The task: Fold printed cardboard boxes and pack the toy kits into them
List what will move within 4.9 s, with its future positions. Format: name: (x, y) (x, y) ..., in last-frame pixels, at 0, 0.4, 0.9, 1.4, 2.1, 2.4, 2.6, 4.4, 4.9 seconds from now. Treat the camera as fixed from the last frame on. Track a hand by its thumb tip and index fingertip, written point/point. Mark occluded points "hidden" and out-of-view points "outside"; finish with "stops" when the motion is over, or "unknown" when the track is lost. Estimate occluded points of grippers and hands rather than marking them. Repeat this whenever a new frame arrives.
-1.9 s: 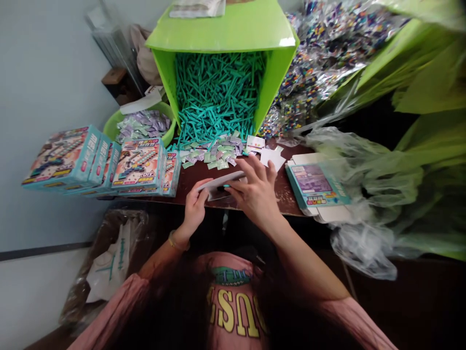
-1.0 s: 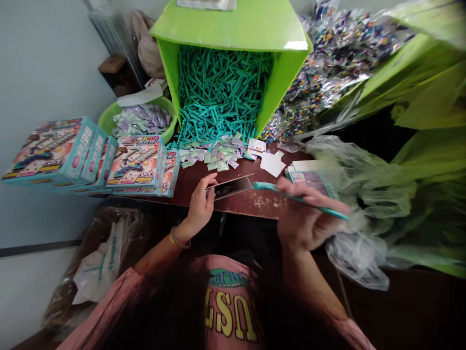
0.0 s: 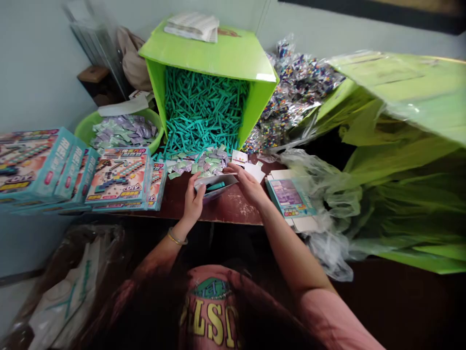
printed teal toy kit box: (216, 185) (214, 184) (207, 189) (208, 188) (212, 215) (119, 175) (108, 174) (102, 163) (104, 159)
printed teal toy kit box: (289, 196) (289, 196) (289, 196) (289, 196) (289, 196) (289, 196) (289, 196) (289, 196) (324, 199)
left hand: (203, 184)/(200, 173) (202, 183)/(201, 174) (199, 178)/(204, 173) (198, 189)/(203, 176) (190, 231)/(198, 226) (84, 226)/(69, 209) (99, 217)/(90, 203) (132, 198)/(120, 171) (234, 234)/(238, 224)
right hand: (242, 168)/(229, 161) (220, 183)/(220, 161) (222, 184)/(213, 172) (219, 187)/(211, 181) (226, 206)/(217, 191) unknown

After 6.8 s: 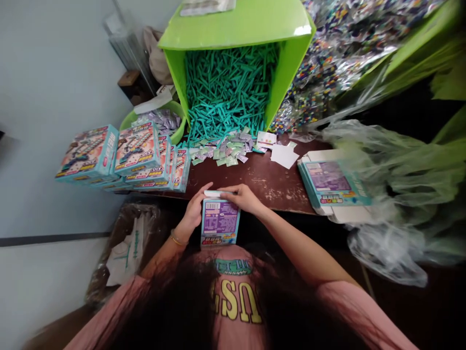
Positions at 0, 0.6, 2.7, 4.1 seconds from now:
printed teal toy kit box: (220, 220) (215, 223) (228, 162) (230, 166)
white instruction card: (284, 156) (284, 156) (264, 182) (259, 158)
left hand: (208, 195)/(211, 184) (205, 209)/(209, 209) (210, 163)/(206, 164) (221, 191)/(228, 186)
right hand: (219, 194)/(215, 191) (222, 213)/(213, 206) (260, 205)/(263, 191) (260, 157)/(262, 151)

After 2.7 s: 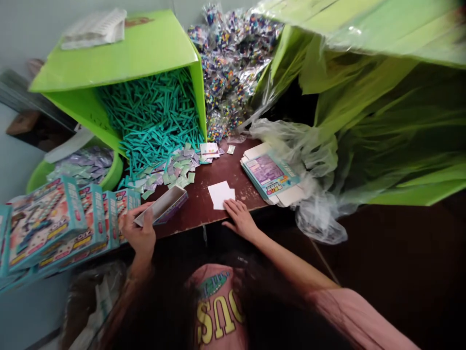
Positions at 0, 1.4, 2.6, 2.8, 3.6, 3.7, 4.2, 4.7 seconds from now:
printed teal toy kit box: (162, 207) (170, 207) (164, 193) (164, 193) (164, 193) (164, 193) (164, 193) (164, 210)
white instruction card: (221, 194) (209, 172) (226, 165) stops
bag of colorful beads: hidden hidden hidden (193, 195) (170, 197) (174, 200) (182, 197) (210, 215)
black pegboard: hidden hidden hidden (299, 108) (159, 190) (163, 190) (181, 198) (213, 214)
teal plastic tools: hidden hidden hidden hidden (180, 124) (178, 130) (185, 199) (221, 216)
left hand: (150, 208)/(148, 209) (177, 227)/(181, 221) unknown
right hand: (224, 219)/(222, 205) (209, 173)/(209, 166) (281, 115)/(278, 115) (291, 107)/(294, 102) (182, 129)/(184, 130) (178, 144)/(176, 143) (188, 200)/(189, 188) (226, 217)/(220, 205)

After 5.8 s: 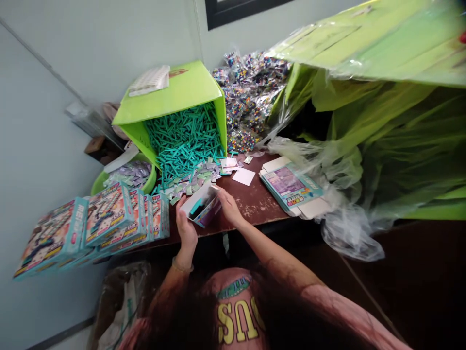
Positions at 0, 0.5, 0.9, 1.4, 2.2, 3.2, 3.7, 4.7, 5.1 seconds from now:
printed teal toy kit box: (202, 205) (206, 210) (198, 214) (197, 216) (211, 211) (93, 208) (100, 207) stops
printed teal toy kit box: (291, 187) (291, 187) (291, 187) (291, 187) (291, 187) (291, 187) (292, 185) (202, 219) (206, 239)
left hand: (181, 208)/(185, 196) (200, 201)/(194, 190) (191, 205)/(190, 193) (195, 218)/(197, 207) (218, 242)/(213, 225) (103, 244)/(93, 235) (163, 235)/(160, 223) (201, 222)/(197, 214) (188, 224)/(181, 214)
right hand: (218, 189)/(211, 185) (212, 192)/(207, 192) (204, 205)/(198, 201) (209, 213)/(201, 211) unknown

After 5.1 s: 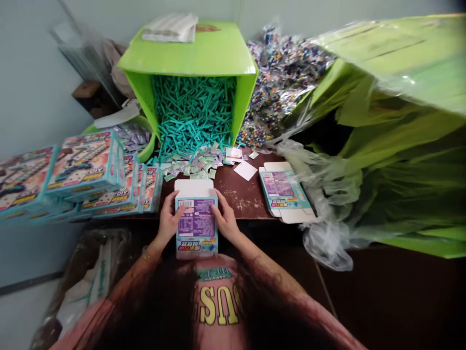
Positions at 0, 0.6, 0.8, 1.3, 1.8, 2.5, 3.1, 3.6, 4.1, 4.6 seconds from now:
printed teal toy kit box: (196, 222) (190, 235) (192, 232) (193, 236) (209, 193) (201, 195) (186, 200) (187, 196) (192, 195) (194, 194)
white instruction card: (245, 170) (245, 170) (245, 170) (245, 170) (245, 170) (246, 200) (234, 179) stops
left hand: (182, 204)/(176, 193) (182, 207)/(188, 202) (183, 207)/(188, 201) (187, 215)/(190, 218) (173, 194)/(170, 182) (193, 197)/(198, 193) (176, 192)/(179, 193) (173, 190)/(178, 190) (184, 191)/(188, 192) (195, 210)/(202, 201)
right hand: (211, 208)/(211, 193) (195, 206)/(190, 205) (194, 207)/(191, 205) (202, 224)/(195, 216) (203, 202)/(202, 189) (258, 198)/(258, 202) (239, 153)/(238, 159) (211, 171)/(206, 163) (251, 158)/(247, 155) (220, 153)/(218, 149)

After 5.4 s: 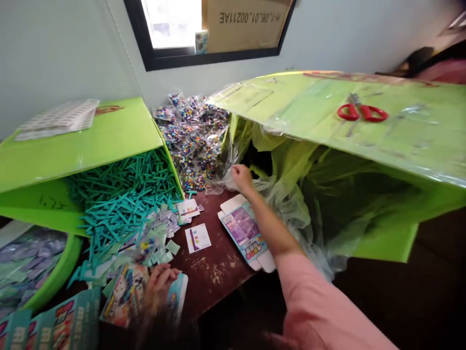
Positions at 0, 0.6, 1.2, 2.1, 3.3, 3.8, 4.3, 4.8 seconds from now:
printed teal toy kit box: (148, 316) (152, 309) (152, 309) (152, 309) (152, 309) (124, 297) (124, 316) (130, 312)
black pegboard: hidden (220, 212) (140, 317) hidden (167, 303) (213, 265) (166, 319) (175, 339)
teal plastic tools: hidden hidden hidden (162, 217) (152, 306) (208, 267) (156, 329) outside
right hand: (227, 179)/(227, 179) (224, 196)/(224, 191) (138, 244)/(132, 239) (167, 220)/(160, 214) (169, 323)/(172, 282) (221, 283)/(218, 259) (168, 327)/(163, 301) (168, 337)/(163, 331)

